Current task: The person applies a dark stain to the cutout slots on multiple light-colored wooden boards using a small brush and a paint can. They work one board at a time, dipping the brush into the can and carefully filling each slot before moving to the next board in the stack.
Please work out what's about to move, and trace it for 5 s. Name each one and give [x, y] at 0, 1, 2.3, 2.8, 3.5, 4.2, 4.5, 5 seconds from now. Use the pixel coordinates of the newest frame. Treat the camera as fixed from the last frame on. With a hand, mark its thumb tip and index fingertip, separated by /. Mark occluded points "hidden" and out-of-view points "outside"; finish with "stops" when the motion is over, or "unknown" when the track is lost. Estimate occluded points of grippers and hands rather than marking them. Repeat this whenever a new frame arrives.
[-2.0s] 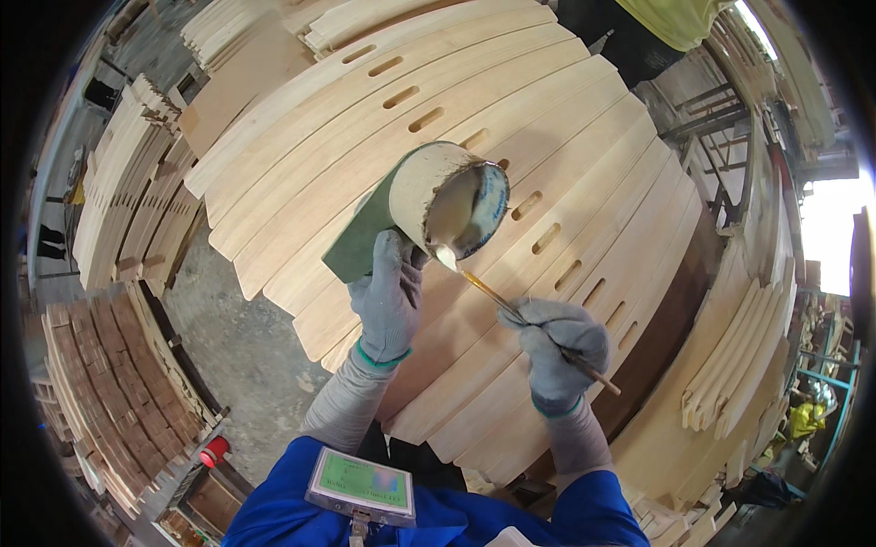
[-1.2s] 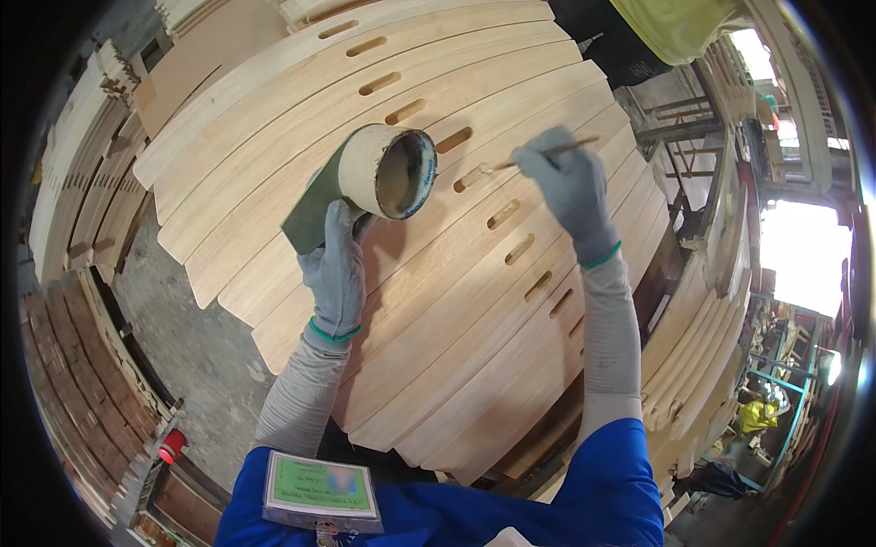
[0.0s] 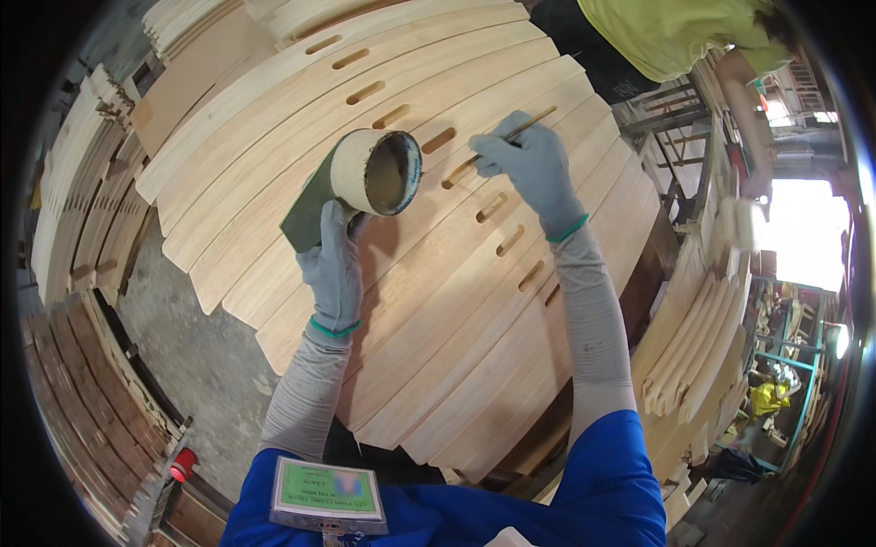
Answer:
round paint can with flat green piece: [365, 175] [377, 186] [387, 180] [361, 190] [299, 159] [335, 129] [322, 126] [322, 130]
thin wooden paintbrush: [501, 144] [490, 291] [553, 191] [568, 184] [413, 249] [424, 254] [498, 140] [485, 116]
left hand: [330, 211]/[327, 194] [326, 224]/[328, 203] [330, 212]/[338, 192] [299, 233]/[308, 207] [226, 219]/[218, 184] [264, 173]/[259, 139] [273, 159]/[268, 137] [270, 165]/[268, 146]
right hand: [480, 141]/[488, 147] [481, 309]/[492, 303] [536, 192]/[541, 196] [562, 179]/[561, 177] [395, 252]/[409, 253] [439, 261]/[456, 262] [526, 134]/[530, 134] [467, 119]/[477, 125]

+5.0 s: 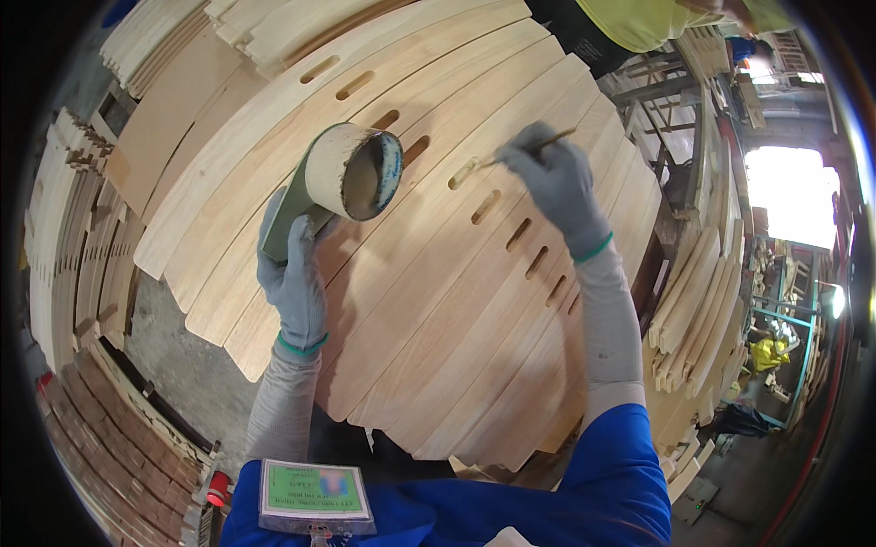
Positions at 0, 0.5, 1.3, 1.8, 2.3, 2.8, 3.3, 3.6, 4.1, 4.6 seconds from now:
round paint can with flat green piece: [345, 175] [347, 173] [358, 193] [379, 195] [360, 181] [316, 156] [320, 155] [316, 157] [313, 154] [346, 177]
thin wooden paintbrush: [520, 152] [502, 166] [574, 194] [471, 341] [484, 295] [477, 123] [463, 117] [437, 136] [437, 126] [518, 190]
left hand: [295, 224]/[284, 197] [299, 223]/[286, 193] [306, 247]/[297, 214] [323, 268]/[307, 223] [297, 244]/[283, 200] [271, 209]/[261, 178] [274, 207]/[264, 179] [273, 208]/[262, 179] [269, 207]/[259, 176] [289, 231]/[279, 197]
right hand: [503, 156]/[512, 160] [480, 175]/[489, 173] [564, 192]/[568, 187] [486, 384]/[485, 382] [500, 309]/[517, 308] [474, 110]/[479, 114] [440, 126]/[446, 124] [416, 148]/[428, 145] [410, 139]/[430, 138] [512, 187]/[523, 178]

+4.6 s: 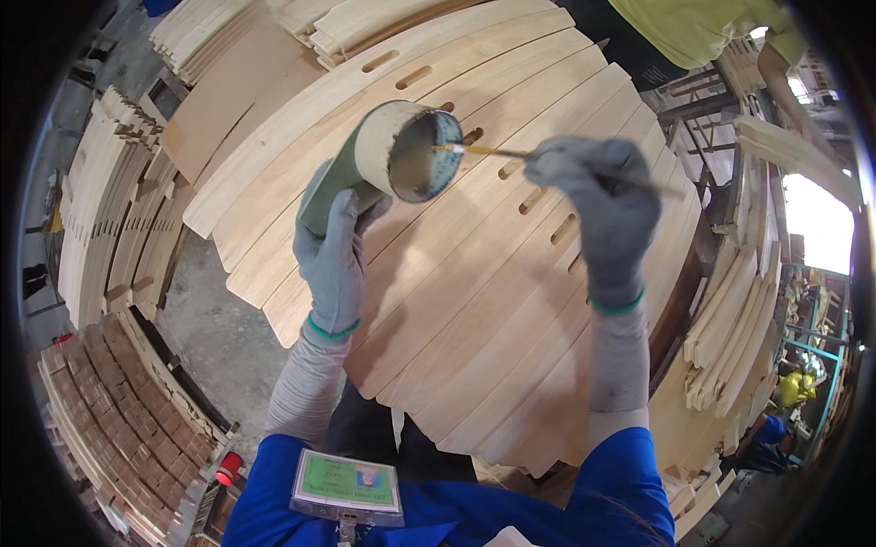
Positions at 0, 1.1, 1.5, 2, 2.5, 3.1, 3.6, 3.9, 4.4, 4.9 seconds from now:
round paint can with flat green piece: [398, 155] [319, 126] [325, 120] [324, 122] [321, 120] [346, 130] [333, 112] [318, 103] stops
thin wooden paintbrush: [558, 164] [502, 107] [494, 70] [476, 78] [517, 71] [434, 273] [448, 171] [485, 44] [430, 41] [427, 41]
left hand: [340, 198]/[332, 169] [275, 171]/[270, 147] [281, 163]/[276, 142] [282, 167]/[279, 144] [278, 163]/[277, 140] [287, 196]/[276, 158] [282, 166]/[276, 137] [278, 148]/[274, 128] stops
right hand: [552, 160]/[562, 153] [529, 103]/[533, 103] [480, 60]/[492, 65] [458, 79]/[470, 82] [517, 68]/[519, 63] [461, 311]/[467, 319] [480, 199]/[505, 198] [489, 34]/[492, 37] [415, 38]/[431, 44] [410, 42]/[424, 47]

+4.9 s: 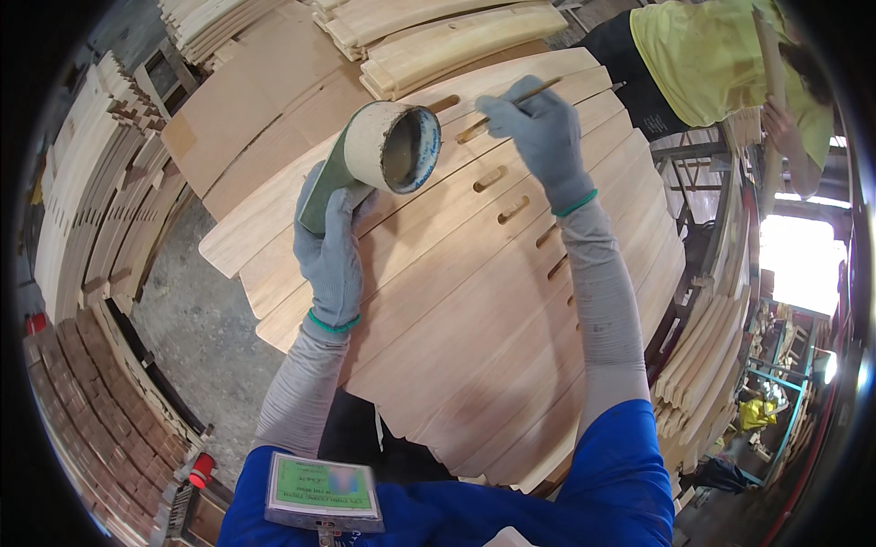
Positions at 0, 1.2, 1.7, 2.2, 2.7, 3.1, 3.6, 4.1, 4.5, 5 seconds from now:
round paint can with flat green piece: [382, 150] [387, 156] [338, 129] [346, 131] [348, 135] [352, 133] [368, 133] [388, 323] [340, 500] outside
thin wooden paintbrush: [509, 108] [477, 259] [537, 91] [500, 73] [468, 77] [499, 78] [560, 174] [610, 445] [616, 495] outside
left hand: [335, 196]/[323, 167] [325, 200]/[320, 172] [314, 191]/[304, 164] [315, 193]/[305, 164] [317, 194]/[307, 166] [320, 193]/[311, 163] [336, 185]/[331, 157] [346, 354]/[346, 328] [293, 520]/[292, 502] outside
right hand: [492, 104]/[503, 112] [465, 259]/[478, 267] [543, 91]/[547, 91] [491, 59]/[500, 64] [450, 80]/[468, 80] [484, 75]/[497, 79] [583, 185]/[590, 185] [610, 444]/[618, 444] [614, 493]/[617, 491] outside

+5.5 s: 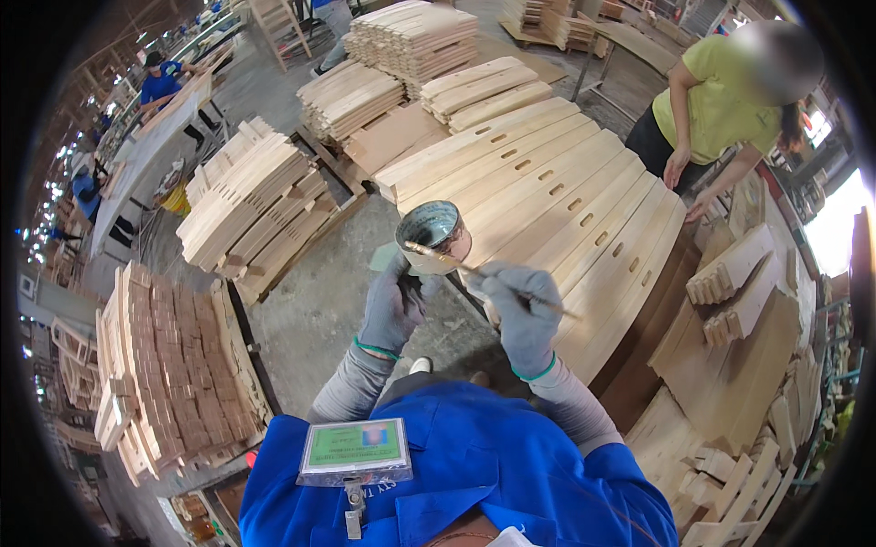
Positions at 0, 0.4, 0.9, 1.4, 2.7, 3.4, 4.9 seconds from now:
round paint can with flat green piece: [431, 238] [444, 242] [442, 234] [416, 227] [440, 229] [465, 258] [482, 230]
thin wooden paintbrush: [493, 282] [480, 258] [541, 261] [504, 259] [508, 295] [518, 201] [557, 293]
left hand: [401, 255]/[417, 244] [422, 264]/[442, 265] [407, 244]/[425, 236] [372, 236]/[380, 230] [399, 232]/[402, 219] [441, 233]/[454, 227] [453, 199]/[460, 194]
right hand: [491, 288]/[505, 283] [482, 267]/[495, 263] [536, 261]/[546, 256] [485, 259]/[485, 239] [505, 297]/[505, 295] [494, 214]/[502, 216] [547, 288]/[548, 284]

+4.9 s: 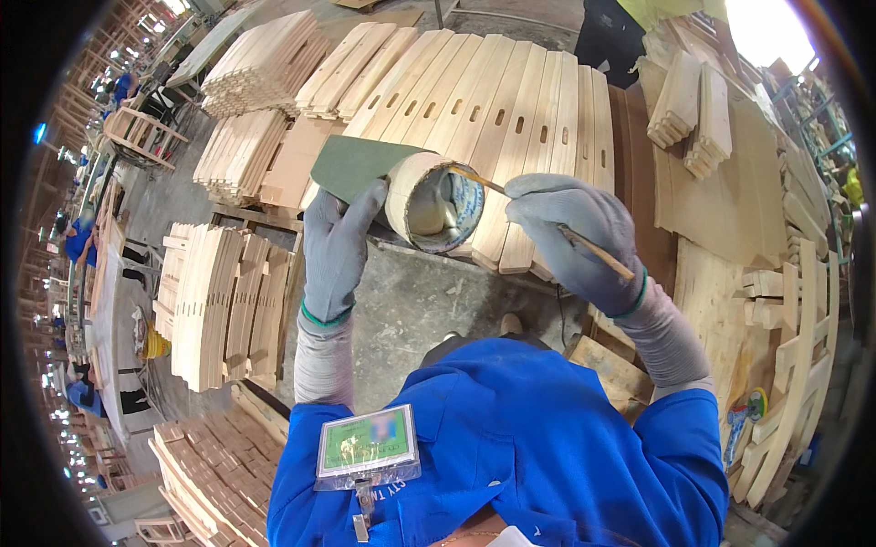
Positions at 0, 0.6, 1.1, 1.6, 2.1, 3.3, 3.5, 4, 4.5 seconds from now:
round paint can with flat green piece: [423, 198] [406, 200] [407, 224] [390, 231] [422, 229] [453, 198] [482, 179] [454, 136] [480, 147]
thin wooden paintbrush: [541, 219] [517, 264] [498, 264] [505, 278] [444, 309] [665, 290] [696, 288] [728, 293] [727, 263]
left hand: [374, 187]/[379, 176] [367, 216]/[364, 205] [364, 228]/[361, 214] [352, 239]/[368, 227] [407, 268]/[404, 246] [419, 216]/[436, 202] [450, 199]/[466, 181] [441, 170]/[427, 135] [464, 182]/[454, 150]
right hand: [526, 219]/[526, 215] [513, 257]/[525, 254] [486, 261]/[502, 266] [497, 287]/[511, 292] [442, 315]/[458, 319] [670, 297]/[672, 284] [698, 303]/[701, 290] [732, 305]/[737, 299] [733, 270]/[734, 263]

